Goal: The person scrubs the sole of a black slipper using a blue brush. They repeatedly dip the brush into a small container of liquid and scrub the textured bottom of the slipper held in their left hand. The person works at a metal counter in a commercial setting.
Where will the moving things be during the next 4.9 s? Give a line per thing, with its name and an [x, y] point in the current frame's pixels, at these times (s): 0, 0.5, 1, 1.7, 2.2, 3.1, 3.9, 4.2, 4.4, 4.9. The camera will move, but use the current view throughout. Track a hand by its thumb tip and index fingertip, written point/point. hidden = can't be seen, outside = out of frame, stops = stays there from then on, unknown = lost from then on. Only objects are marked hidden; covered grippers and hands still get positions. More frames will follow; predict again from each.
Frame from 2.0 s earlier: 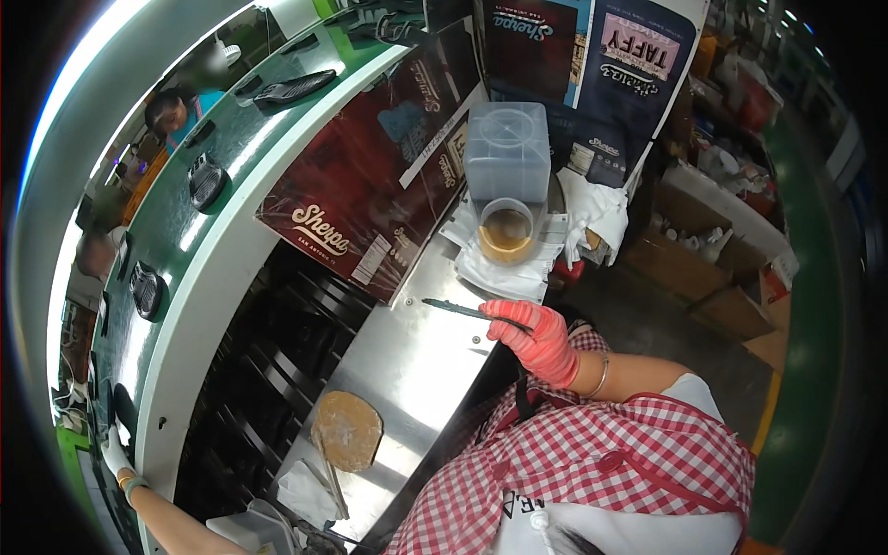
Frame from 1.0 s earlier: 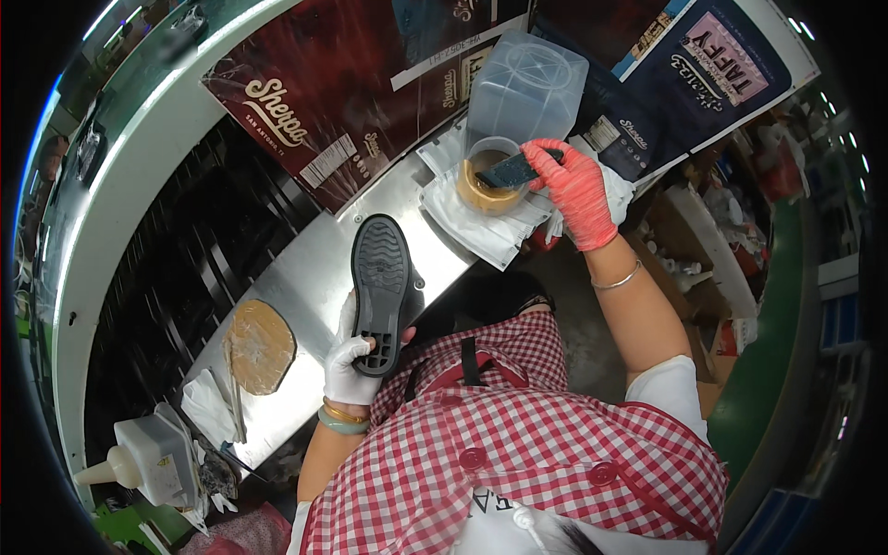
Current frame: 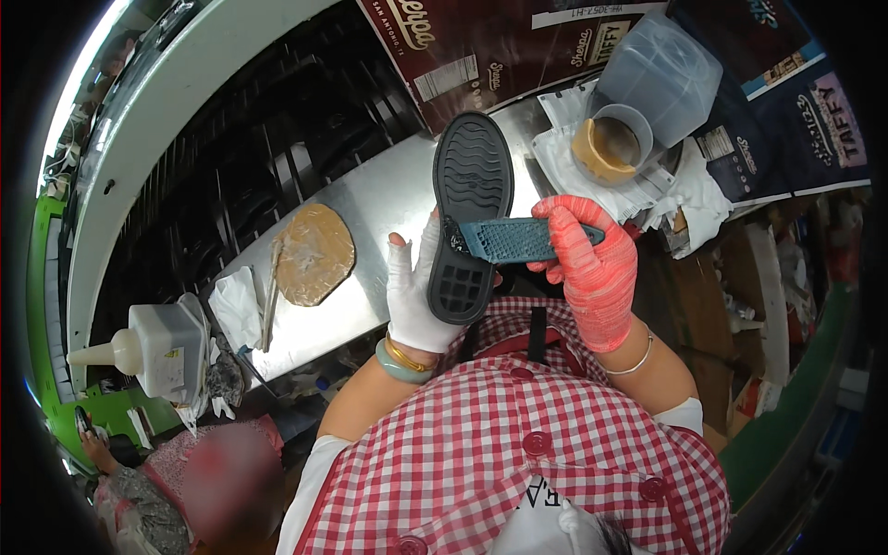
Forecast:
blue brush: [520, 239] [499, 288] [485, 289] [507, 288] [629, 161] [547, 215] [546, 184] [548, 178] [538, 213] [516, 267]
black slipper sole: [469, 218] [464, 220] [472, 297] [490, 305] [409, 191] [465, 185] [482, 206] [484, 210] [481, 207] [472, 208]
left hand: [381, 237]/[451, 206] [393, 231]/[460, 200] [425, 219]/[512, 251] [435, 216]/[507, 281] [378, 234]/[404, 188] [414, 226]/[464, 203] [430, 278]/[486, 230] [432, 280]/[485, 234] [430, 272]/[485, 232] [409, 246]/[468, 228]
right hand: [556, 209]/[537, 211] [525, 269]/[512, 261] [496, 246]/[490, 261] [519, 248]/[516, 259] [695, 141]/[662, 140] [604, 186]/[574, 186] [596, 169]/[569, 161] [599, 158]/[569, 156] [582, 187]/[555, 188] [550, 234]/[528, 241]

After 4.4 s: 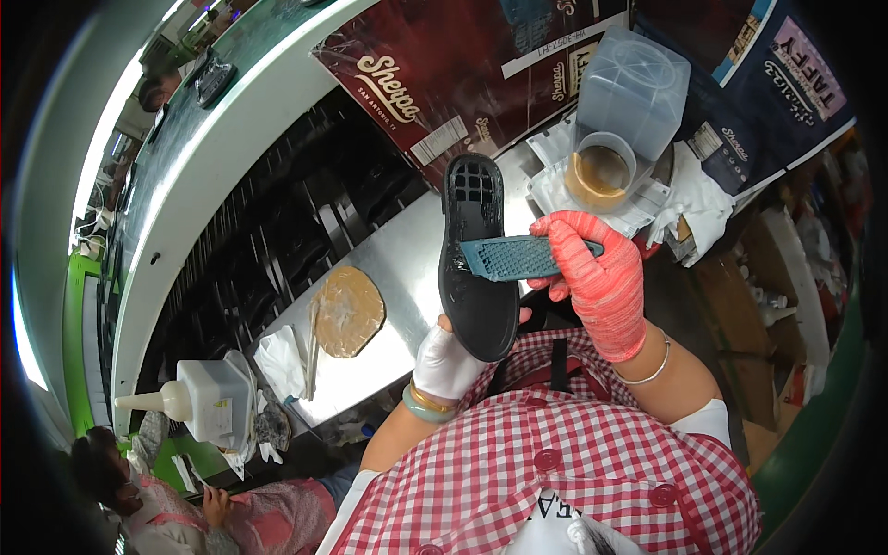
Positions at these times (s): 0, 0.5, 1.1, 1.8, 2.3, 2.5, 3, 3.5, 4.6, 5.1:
blue brush: [522, 257] [511, 306] [434, 320] [424, 301] [461, 286] [488, 279] [429, 320] [529, 186] [536, 249] [537, 249]
black slipper sole: [477, 258] [477, 257] [461, 315] [429, 313] [437, 308] [441, 308] [433, 318] [381, 292] [361, 362] [340, 352]
left hand: [440, 319]/[490, 278] [424, 298]/[476, 276] [408, 294]/[451, 300] [383, 284]/[414, 313] [387, 275]/[409, 310] [386, 276]/[413, 311] [385, 290]/[410, 322] [428, 351]/[394, 279] [336, 390]/[279, 309] [299, 332]/[271, 289]
right hand: [555, 227]/[535, 231] [536, 273]/[520, 281] [431, 290]/[437, 299] [419, 278]/[424, 284] [463, 259]/[465, 267] [495, 256]/[495, 260] [480, 344]/[452, 327] [604, 191]/[577, 166] [578, 220]/[558, 219] [577, 220]/[559, 222]

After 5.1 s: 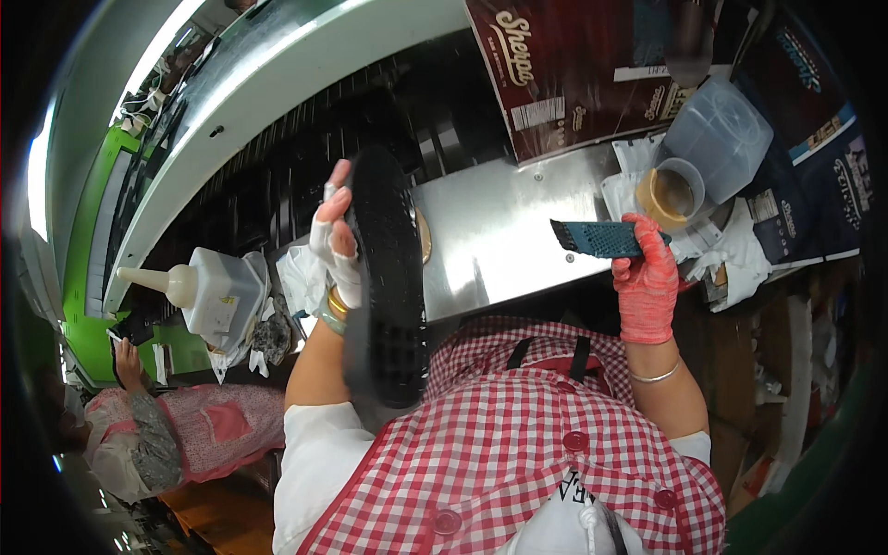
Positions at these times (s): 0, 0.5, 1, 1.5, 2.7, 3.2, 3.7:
blue brush: [604, 239] [613, 220] [567, 186] [572, 191] [598, 186] [572, 234] [562, 243]
black slipper sole: [384, 275] [394, 183] [465, 239] [479, 247] [272, 28] stops
left hand: [365, 235]/[350, 185] [295, 252]/[404, 187] [403, 298]/[468, 239] [396, 305]/[492, 256] [214, 118]/[238, 94] [171, 148]/[152, 161] [132, 144]/[142, 143]
right hand: [647, 225]/[630, 222] [657, 208]/[641, 202] [621, 175]/[593, 163] [612, 179]/[589, 171] [631, 213]/[625, 186] [576, 264]/[585, 247] [571, 267]/[579, 248]

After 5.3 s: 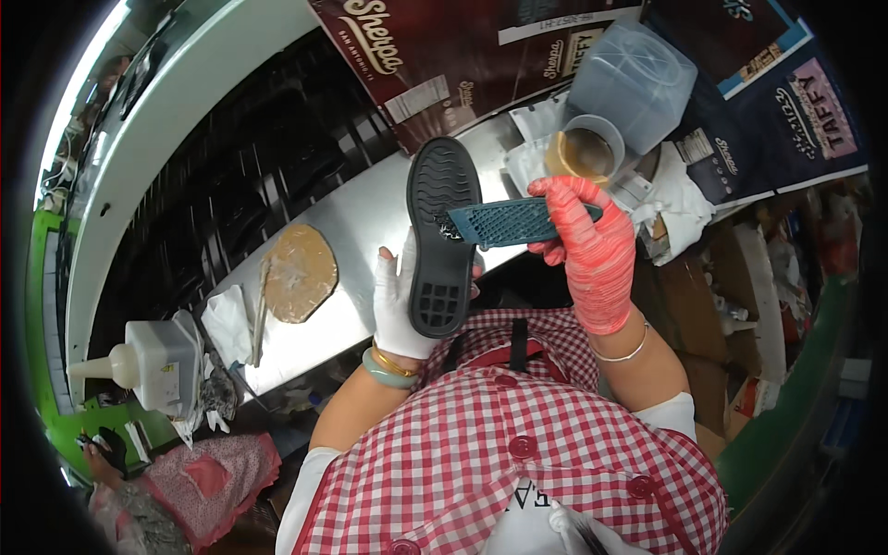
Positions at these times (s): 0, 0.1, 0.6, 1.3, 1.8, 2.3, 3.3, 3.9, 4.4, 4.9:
blue brush: [515, 222] [489, 229] [467, 267] [450, 307] [423, 321] [407, 331] [606, 156] [607, 169] [467, 252] [471, 237]
black slipper sole: [443, 237] [432, 242] [417, 233] [422, 253] [425, 322] [441, 330] [366, 252] [414, 249] [419, 225] [427, 232]
left hand: [375, 249]/[438, 223] [363, 255]/[432, 223] [353, 251]/[410, 216] [375, 256]/[435, 226] [379, 250]/[457, 266] [388, 250]/[463, 299] [316, 263]/[357, 236] [373, 274]/[420, 258] [377, 266]/[446, 234] [384, 283]/[452, 243]
right hand: [560, 185]/[538, 190] [529, 194]/[511, 200] [498, 235]/[484, 241] [470, 278]/[458, 277] [421, 289]/[422, 292] [405, 302]/[408, 303] [639, 141]/[628, 140] [641, 146]/[628, 150] [509, 226]/[486, 220] [511, 219]/[493, 211]

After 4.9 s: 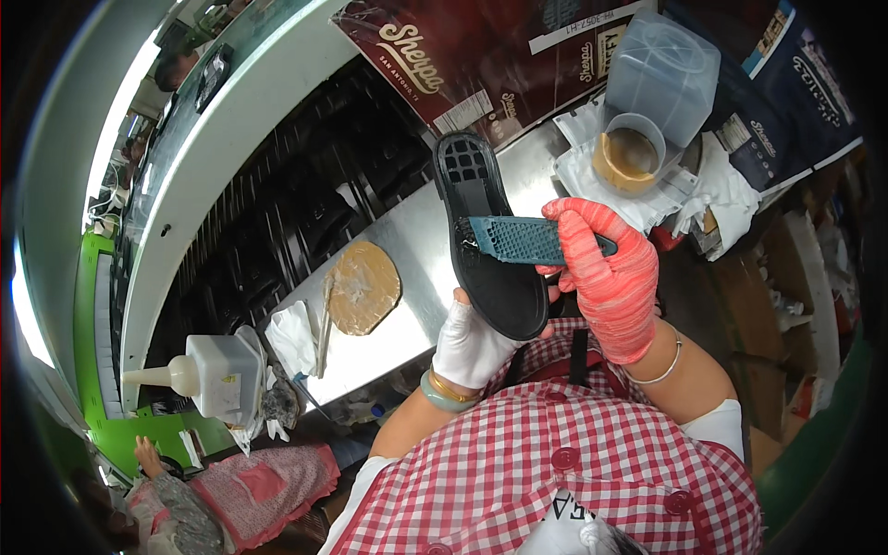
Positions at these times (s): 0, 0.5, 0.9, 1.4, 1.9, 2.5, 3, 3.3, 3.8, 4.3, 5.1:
blue brush: [529, 240] [536, 199] [528, 257] [519, 290] [492, 312] [439, 303] [426, 295] [439, 287] [460, 275] [514, 268] [486, 236]
black slipper sole: [487, 237] [496, 245] [488, 239] [484, 238] [490, 260] [468, 307] [447, 304] [448, 300] [459, 294] [463, 295] [439, 305]
left hand: [449, 288]/[513, 249] [459, 303]/[522, 265] [448, 286]/[510, 254] [425, 275]/[496, 255] [422, 278]/[486, 266] [432, 271]/[476, 287] [423, 268]/[455, 295] [422, 264]/[453, 294] [422, 258]/[444, 301] [421, 258]/[449, 296] [382, 301]/[434, 310]
right hand: [564, 220]/[547, 214] [573, 178]/[553, 179] [559, 228]/[542, 233] [543, 262]/[529, 265] [506, 286]/[499, 284] [438, 275]/[446, 282] [431, 269]/[434, 278] [444, 260]/[448, 271] [462, 253]/[464, 260] [525, 247]/[522, 250] [539, 278]/[531, 244]

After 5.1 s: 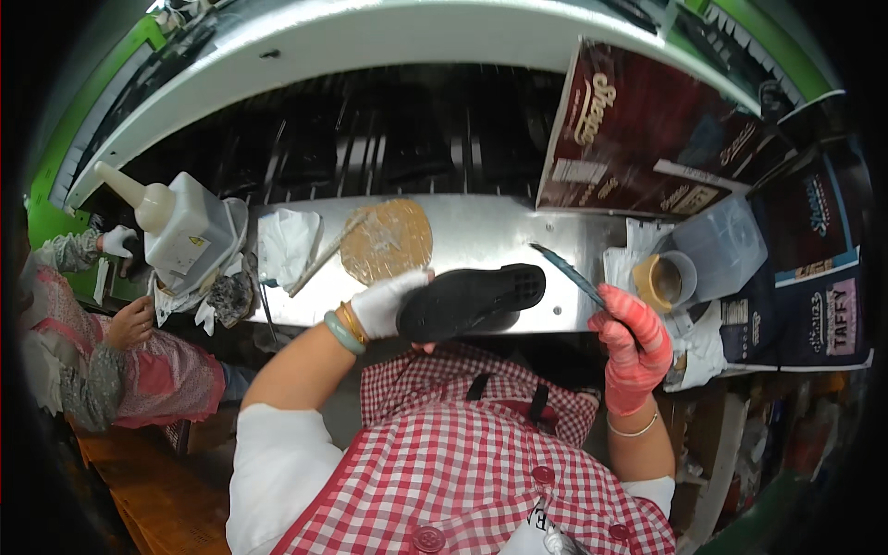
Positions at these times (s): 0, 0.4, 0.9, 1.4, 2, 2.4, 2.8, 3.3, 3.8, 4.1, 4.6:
blue brush: [576, 277] [546, 245] [537, 244] stops
black slipper sole: [468, 301] [308, 65] outside stops
left hand: [427, 267]/[458, 302] [224, 98]/[300, 73] outside outside outside unknown
right hand: [594, 329]/[604, 304] [555, 284]/[560, 266] [522, 283]/[525, 262] stops

